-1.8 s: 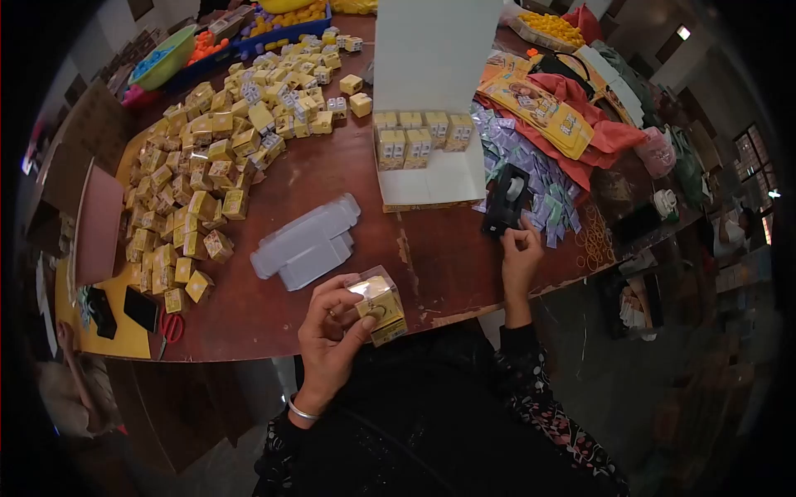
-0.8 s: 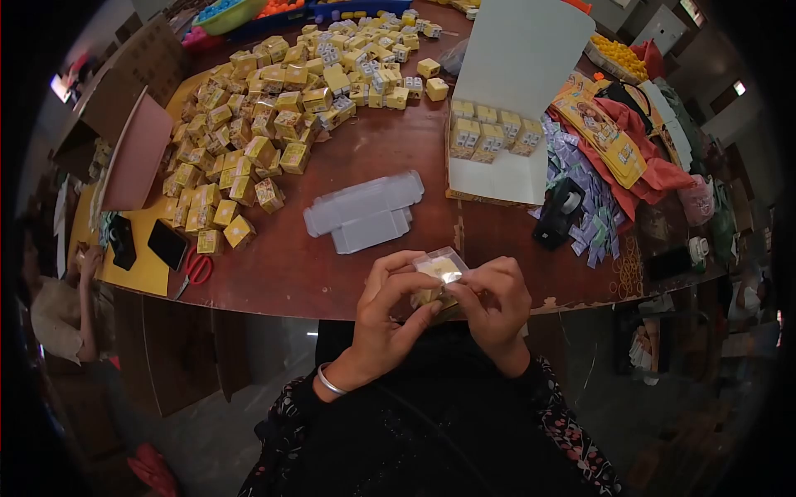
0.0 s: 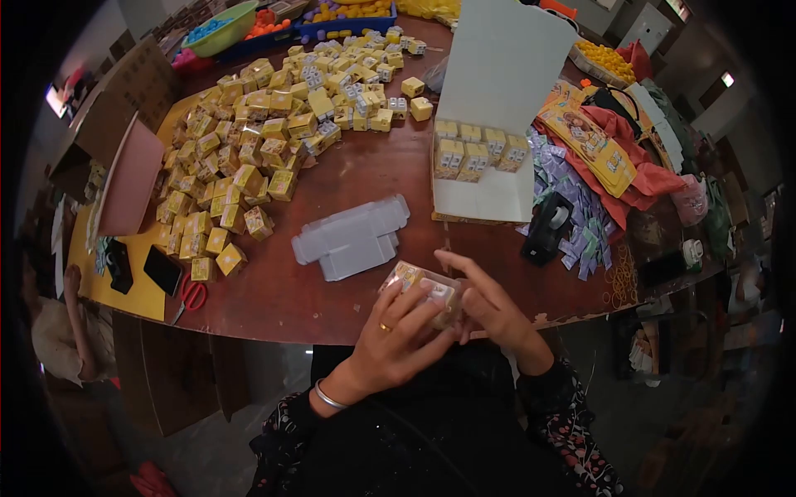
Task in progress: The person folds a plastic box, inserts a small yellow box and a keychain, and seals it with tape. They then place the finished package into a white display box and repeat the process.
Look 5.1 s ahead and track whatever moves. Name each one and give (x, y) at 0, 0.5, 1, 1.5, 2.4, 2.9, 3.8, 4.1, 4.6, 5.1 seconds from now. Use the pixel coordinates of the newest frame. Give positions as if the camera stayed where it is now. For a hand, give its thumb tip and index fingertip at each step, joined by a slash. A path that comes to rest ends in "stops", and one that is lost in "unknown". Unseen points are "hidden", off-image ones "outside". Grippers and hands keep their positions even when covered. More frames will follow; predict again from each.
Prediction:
clear plastic package with yellow contents: (423, 293) (516, 174) (499, 168) stops
clear folding plastic box: (352, 236) (352, 236) (358, 230) (369, 277) (312, 329) (303, 325) (361, 318) (372, 312) (364, 311) (370, 307)
small yellow box: (259, 222) (259, 222) (259, 222) (259, 222) (259, 222) (268, 222) (430, 266) (422, 265) (425, 257) (392, 295)
left hand: (438, 336)/(451, 332) (357, 258)/(342, 217) (338, 227)/(333, 217) (352, 276)/(349, 271) (291, 333)/(310, 295) (263, 316)/(307, 299) (352, 334)/(348, 308) (366, 330)/(352, 297) (373, 334)/(356, 297) (387, 339)/(371, 297)
right hand: (456, 299)/(442, 261) (526, 184)/(527, 152) (504, 159)/(504, 138) (403, 299)/(386, 259) (265, 229)/(250, 203) (273, 233)/(266, 201) (431, 284)/(453, 264) (454, 268)/(463, 258) (425, 275)/(440, 250) (400, 314)/(410, 291)

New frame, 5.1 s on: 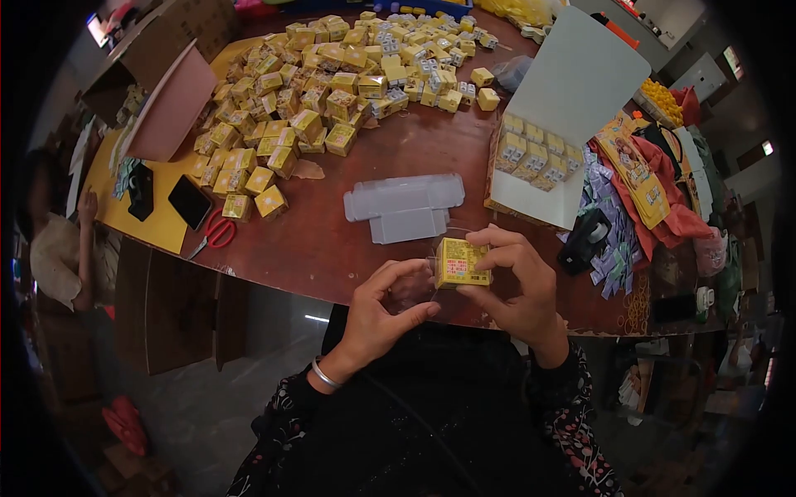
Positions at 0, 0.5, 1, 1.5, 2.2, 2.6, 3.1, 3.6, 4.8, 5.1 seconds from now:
clear folding plastic box: (427, 273) (429, 273) (430, 270) (432, 276) (427, 277) (430, 271) (438, 282) (437, 289) (452, 275) (457, 277)
small yellow box: (463, 263) (462, 252) (461, 246) (475, 234) (458, 269) (448, 269) (455, 283) (448, 291) (466, 276) (471, 279)
left hand: (437, 310)/(429, 265) (443, 306)/(435, 261) (439, 301)/(432, 258) (436, 302)/(431, 263) (442, 303)/(436, 262) (436, 294)/(431, 247) (440, 298)/(440, 265) (445, 306)/(442, 261) (450, 299)/(451, 268) (457, 302)/(460, 273)
right hand: (463, 285)/(483, 262) (466, 274)/(489, 260) (467, 265)/(488, 251) (492, 248)/(509, 240) (468, 282)/(465, 259) (484, 268)/(493, 220) (463, 289)/(474, 280) (459, 286)/(462, 278) (601, 258)/(598, 259) (591, 253)/(584, 256)

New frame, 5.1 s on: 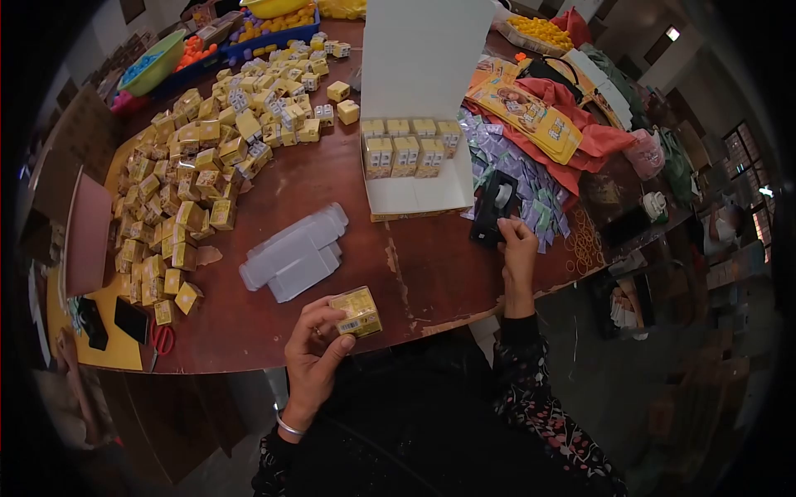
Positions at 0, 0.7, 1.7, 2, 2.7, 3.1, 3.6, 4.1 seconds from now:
clear folding plastic box: (342, 317) (339, 316) (340, 318) (351, 328) (306, 294) (284, 291) (267, 310) (315, 350)
small yellow box: (356, 313) (353, 313) (345, 313) (356, 328) (310, 307) (287, 304) (274, 320) (318, 365)
yellow keychain cube with white keys: hidden hidden hidden hidden hidden (292, 115) (286, 180) (317, 306)
left hand: (352, 340)/(343, 312) (349, 339)/(338, 313) (357, 344)/(340, 319) (366, 349)/(344, 315) (312, 333)/(287, 294) (293, 323)/(270, 292) (266, 336)/(257, 301) (293, 381)/(305, 324)
right hand: (503, 219)/(498, 224) (496, 239)/(494, 247) (364, 324)/(352, 314) (378, 322)/(347, 296) (339, 199)/(334, 176) (287, 123)/(293, 100) (288, 182)/(281, 168) (318, 301)/(305, 279)

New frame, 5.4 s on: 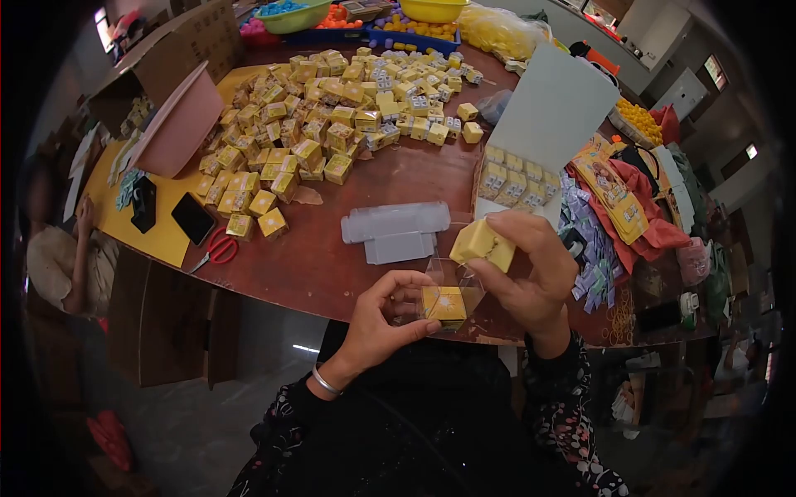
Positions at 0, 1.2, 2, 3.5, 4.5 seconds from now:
clear folding plastic box: (448, 293) (445, 311) (439, 315) (441, 306) (444, 304)
small yellow box: (444, 306) (444, 331) (438, 334) (440, 326) (443, 324)
yellow keychain cube with white keys: (483, 247) (448, 301) (441, 308) (442, 298) (444, 296)
left hand: (440, 325)/(431, 280) (437, 322)/(433, 292) (439, 321)/(437, 284) (435, 308)/(432, 279) (437, 310)/(434, 281)
right hand: (467, 263)/(495, 223) (453, 310)/(460, 290) (449, 296)/(452, 290) (459, 302)/(450, 280) (457, 302)/(460, 287)

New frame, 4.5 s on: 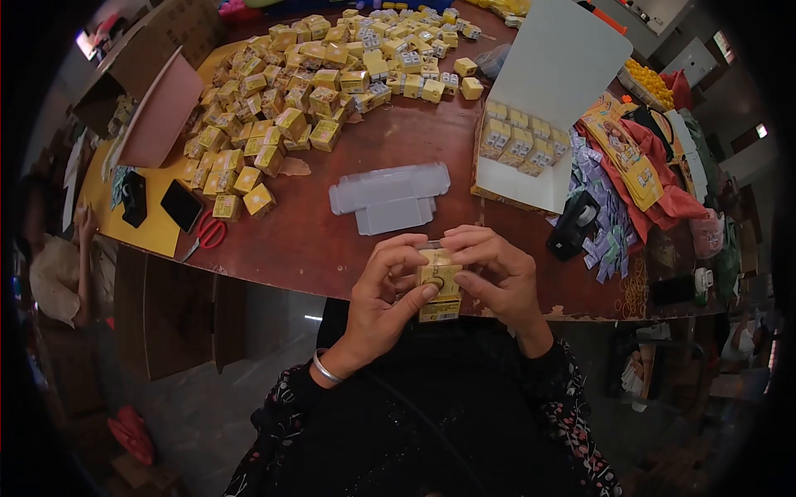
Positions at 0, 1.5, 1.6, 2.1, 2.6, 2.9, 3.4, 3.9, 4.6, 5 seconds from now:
clear folding plastic box: (439, 283) (452, 280) (449, 273) (445, 262) (449, 261) (452, 269) (445, 268) (476, 245) (560, 162) (558, 161)
small yellow box: (439, 306) (455, 300) (450, 295) hidden hidden hidden hidden (463, 235) hidden hidden
yellow keychain cube with white keys: (439, 273) (458, 269) (454, 263) (448, 258) (452, 259) (455, 261) (446, 260) (493, 251) hidden hidden
left hand: (432, 290)/(427, 258) (449, 289)/(450, 265) (444, 288)/(443, 265) (445, 291)/(452, 275) (448, 290)/(454, 273) (451, 294)/(453, 271) (450, 296)/(460, 283) (464, 306)/(490, 303) (427, 271)/(437, 252) (385, 203)/(381, 173)
right hand: (455, 280)/(457, 263) (567, 250)/(562, 254) (568, 257)/(566, 261) (470, 282)/(466, 266) (468, 270)/(483, 253) (463, 281)/(470, 269) (462, 288)/(455, 250) (499, 268)/(510, 222) (567, 171)/(566, 146) (565, 167)/(565, 150)

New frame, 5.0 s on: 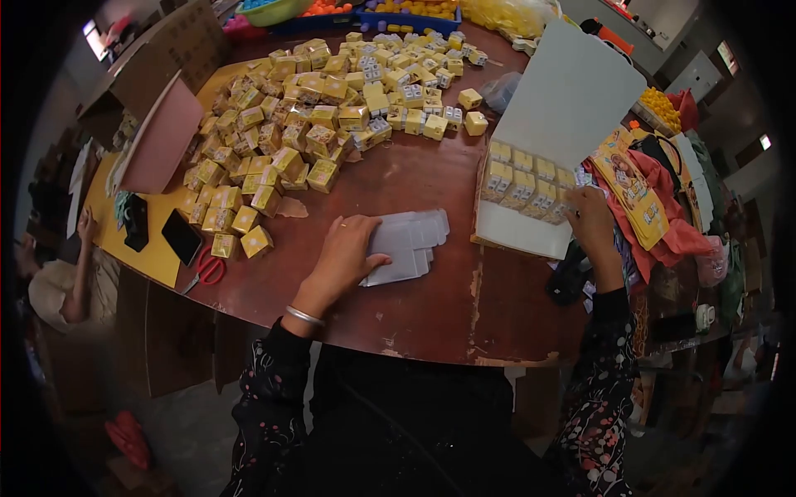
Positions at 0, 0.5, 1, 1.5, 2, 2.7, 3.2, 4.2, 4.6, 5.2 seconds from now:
clear folding plastic box: (396, 244) (391, 266) (423, 309) (432, 326) (429, 338) (356, 307) (360, 316) (412, 326) (422, 315) (420, 326)
small yellow box: hidden hidden hidden hidden hidden (314, 139) (367, 173) (479, 303) (489, 286) (446, 323)
left hand: (381, 253)/(377, 222) (381, 269)/(379, 266) (400, 301)/(398, 295) (416, 331)/(417, 308) (414, 366)/(428, 318) (345, 341)/(337, 296) (347, 338)/(336, 291) (408, 352)/(396, 305) (417, 352)/(410, 306) (430, 359)/(424, 303)
right hand: (568, 212)/(570, 195) (463, 273)/(461, 243) (450, 339)/(427, 306) (479, 321)/(467, 299) (466, 305)/(456, 308) (319, 146)/(327, 125) (369, 197)/(368, 148) (482, 307)/(485, 281) (495, 304)/(504, 274) (457, 337)/(457, 309)

